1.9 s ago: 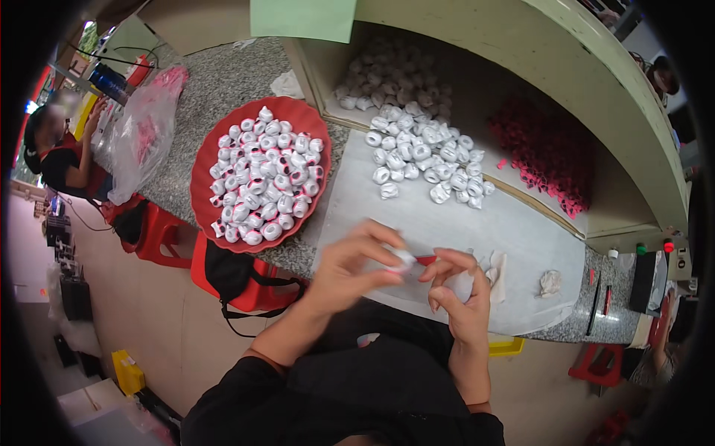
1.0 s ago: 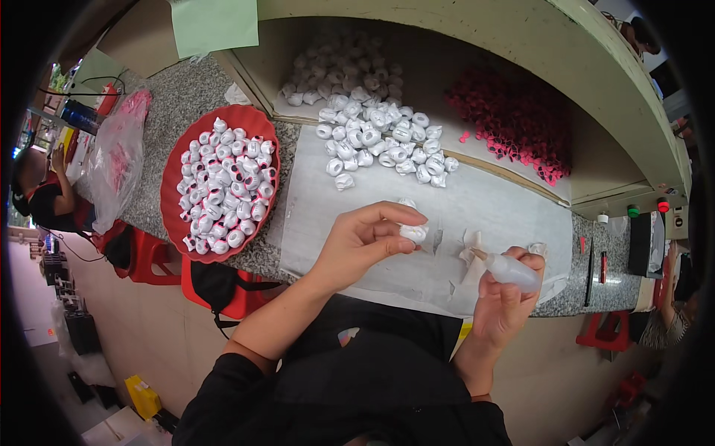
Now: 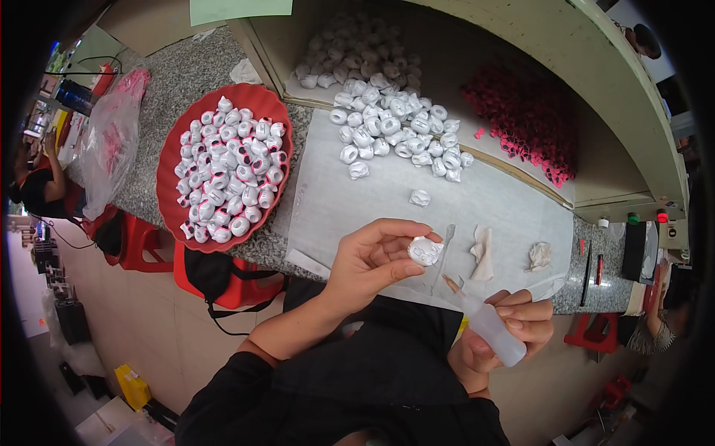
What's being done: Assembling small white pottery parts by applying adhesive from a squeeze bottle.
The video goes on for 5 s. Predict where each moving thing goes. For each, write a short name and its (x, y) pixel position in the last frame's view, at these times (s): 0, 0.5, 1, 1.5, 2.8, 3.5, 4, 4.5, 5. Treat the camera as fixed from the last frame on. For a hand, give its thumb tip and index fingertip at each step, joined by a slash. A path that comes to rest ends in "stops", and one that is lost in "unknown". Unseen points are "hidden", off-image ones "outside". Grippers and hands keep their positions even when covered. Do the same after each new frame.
translucent glue squeeze bottle: (494, 331) (496, 329) (493, 329) (492, 330) (489, 132) (507, 241) (475, 253) (460, 268) (464, 272)
small white figurine head: (427, 252) (428, 254) (426, 255) (429, 260) (401, 215) (413, 225) (423, 242) (428, 262) (430, 268)
tiny pink sunglasses: hidden hidden hidden hidden hidden (458, 234) (427, 251) (430, 271) (428, 276)
right hand: (464, 352)/(509, 326) (466, 346)/(511, 325) (459, 347)/(507, 325) (448, 344)/(508, 327) (484, 140)/(490, 132) (474, 236)/(476, 231) (443, 256)/(446, 248) (420, 281)/(434, 247) (422, 284)/(435, 261)

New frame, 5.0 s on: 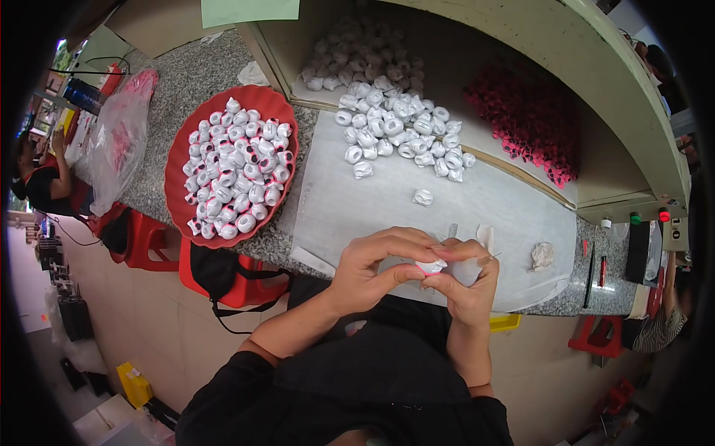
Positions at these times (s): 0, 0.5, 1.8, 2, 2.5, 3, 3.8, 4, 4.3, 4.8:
translucent glue squeeze bottle: (465, 270) (458, 269) (524, 290) (519, 281) (490, 314) (488, 314) (487, 315) (484, 315) (485, 315) (529, 194)
small white figurine head: (422, 197) (422, 197) (411, 227) (409, 231) (419, 237) (421, 240) (423, 246) (424, 249) (421, 244) (374, 201)
left hand: (421, 275)/(425, 261) (410, 284)/(418, 267) (419, 244)/(424, 222) (416, 242)/(425, 222) (417, 256)/(419, 219) (418, 258)/(421, 222) (422, 265)/(427, 229) (422, 270)/(430, 235) (419, 265)/(429, 233) (380, 225)/(378, 186)
right hand: (424, 282)/(437, 260) (418, 285)/(430, 260) (516, 306)/(541, 273) (521, 294)/(536, 269) (462, 331)/(507, 305) (447, 325)/(504, 308) (446, 324)/(503, 311) (455, 328)/(497, 309) (457, 327)/(499, 308) (517, 195)/(528, 181)

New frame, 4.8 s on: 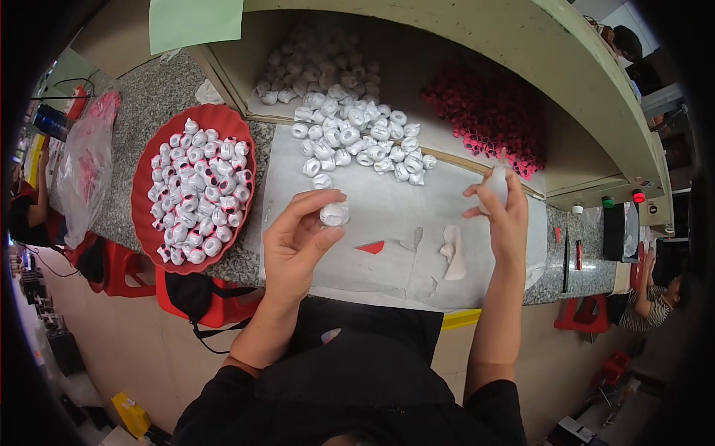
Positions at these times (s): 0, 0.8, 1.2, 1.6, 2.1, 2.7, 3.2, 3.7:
translucent glue squeeze bottle: (495, 190) (482, 227) (440, 255) (430, 271) (439, 280) (440, 285) (444, 259) (488, 267)
small white figurine head: (334, 214) (373, 231) (385, 248) (385, 255) (397, 277) (399, 285) hidden hidden
small white figurine head: (322, 182) (322, 182) (322, 182) (322, 182) (322, 182) (322, 182) (322, 182) (379, 230)
tiny pink sunglasses: hidden (430, 229) (390, 257) (387, 268) (396, 286) (399, 294) hidden hidden
left hand: (342, 238)/(336, 199) (372, 250)/(373, 216) (383, 266)/(385, 239) (376, 270)/(380, 243) (387, 289)/(391, 275) (386, 298)/(392, 283) (292, 197)/(288, 178) (381, 245)/(384, 220)
right hand: (482, 192)/(492, 177) (445, 222)/(448, 220) (404, 258)/(408, 253) (397, 271)/(411, 253) (392, 293)/(403, 267) (396, 297)/(406, 275) (435, 264)/(444, 226) (485, 283)/(498, 257)

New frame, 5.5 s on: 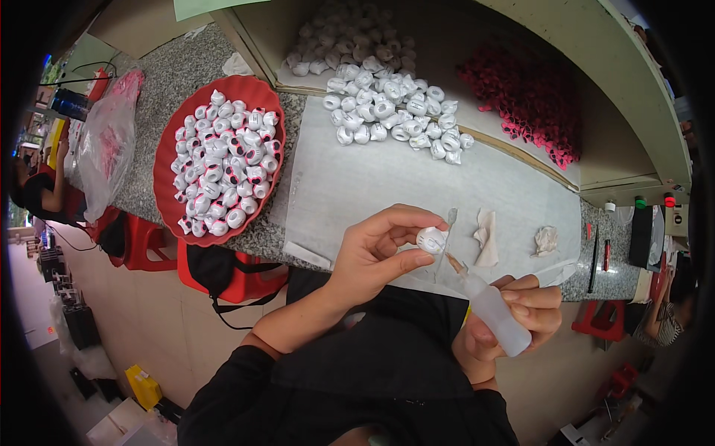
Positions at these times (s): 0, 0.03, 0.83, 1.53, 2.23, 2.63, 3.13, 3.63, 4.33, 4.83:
translucent glue squeeze bottle: (498, 319) (501, 314) (540, 218) (520, 164) (492, 263) (486, 253) (468, 263) (475, 260) (494, 248) (524, 252)
small white figurine head: (431, 240) (431, 240) (382, 197) (391, 200) (419, 233) (431, 243) (434, 252) (435, 259) hidden hidden
tiny pink sunglasses: hidden hidden hidden (493, 149) (440, 260) (435, 252) (433, 263) (435, 268) hidden hidden
left hand: (427, 261)/(433, 220) (428, 262)/(434, 222) (382, 223)/(377, 182) (389, 219)/(387, 182) (414, 251)/(418, 220) (421, 261)/(432, 236) (420, 264)/(423, 239) (423, 269)/(429, 255) (397, 142)/(414, 128) (428, 202)/(431, 176)

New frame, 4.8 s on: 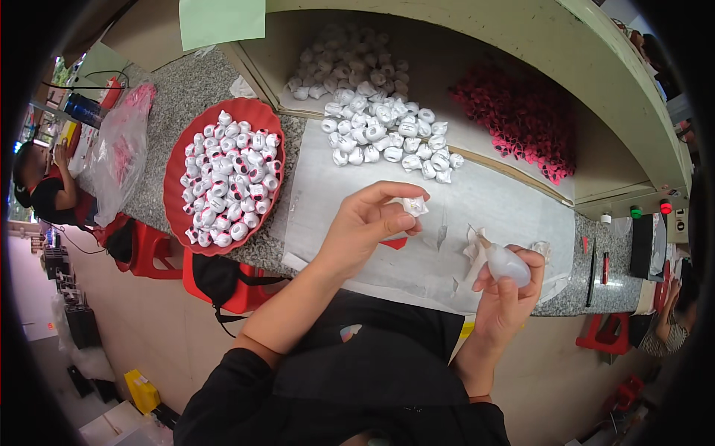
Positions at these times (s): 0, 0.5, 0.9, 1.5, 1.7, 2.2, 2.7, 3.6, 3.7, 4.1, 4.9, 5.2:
translucent glue squeeze bottle: (506, 265) (476, 311) (472, 312) (476, 312) (472, 313) (481, 301) (523, 152) (488, 269) (483, 267) (462, 259) (449, 267) (454, 250)
small white figurine head: (413, 206) (405, 239) (402, 241) (410, 247) (409, 249) (405, 244) (368, 211) (397, 231) (402, 236) (413, 245) (412, 258) (425, 238)
tiny pink sunglasses: hidden hidden hidden hidden hidden hidden hidden (437, 256) (433, 258) (415, 258) (413, 269) (420, 247)
left hand: (411, 219)/(415, 195) (401, 260)/(401, 221) (399, 263)/(399, 224) (409, 269)/(409, 235) (409, 271)/(411, 240) (402, 266)/(405, 235) (371, 233)/(364, 196) (398, 250)/(394, 217) (402, 253)/(399, 222) (406, 260)/(408, 235) (401, 272)/(412, 247) (406, 242)/(423, 231)
right hand: (504, 277)/(514, 255) (449, 328)/(495, 301) (444, 328)/(491, 306) (443, 325)/(493, 306) (433, 323)/(487, 306) (456, 307)/(500, 291) (510, 156)/(517, 150) (442, 259)/(449, 253) (440, 263)/(449, 258) (424, 264)/(431, 256) (408, 277)/(417, 248) (430, 252)/(428, 232)

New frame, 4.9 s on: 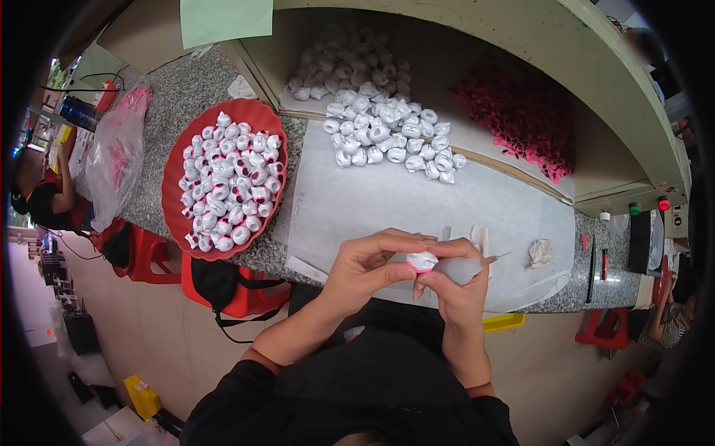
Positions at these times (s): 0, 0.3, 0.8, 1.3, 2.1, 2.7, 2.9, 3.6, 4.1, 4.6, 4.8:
translucent glue squeeze bottle: (458, 268) (462, 251) (463, 269) (465, 282) (461, 267) (467, 261) (511, 257) (457, 254) (487, 265) (522, 262) (524, 281)
small white figurine head: (421, 260) (433, 240) (430, 258) (429, 273) (425, 251) (425, 246) (433, 248) (300, 200) hidden hidden hidden
tiny pink sunglasses: (422, 271) (428, 249) (430, 269) (428, 283) (426, 260) (424, 254) (433, 257) hidden hidden hidden hidden
folded white tissue: (479, 237) (479, 237) (479, 237) (479, 237) (479, 237) (435, 266) (484, 237) (477, 230) stops
left hand: (410, 274)/(421, 248) (414, 244)/(430, 233) (418, 270)/(428, 249) (421, 288)/(426, 266) (415, 263)/(421, 240) (418, 259)/(425, 235) (422, 259)/(431, 237) (308, 207)/(296, 186) (387, 149)/(391, 129) (422, 232)/(434, 213) (420, 246)/(426, 223)
right hand: (417, 279)/(426, 250) (437, 253)/(435, 233) (429, 271)/(438, 247) (425, 286)/(436, 264) (435, 270)/(439, 242) (443, 251)/(453, 247) (490, 246)/(498, 238) (426, 260)/(441, 218) (482, 271)/(490, 245) (516, 281)/(526, 252) (525, 291)/(540, 263)

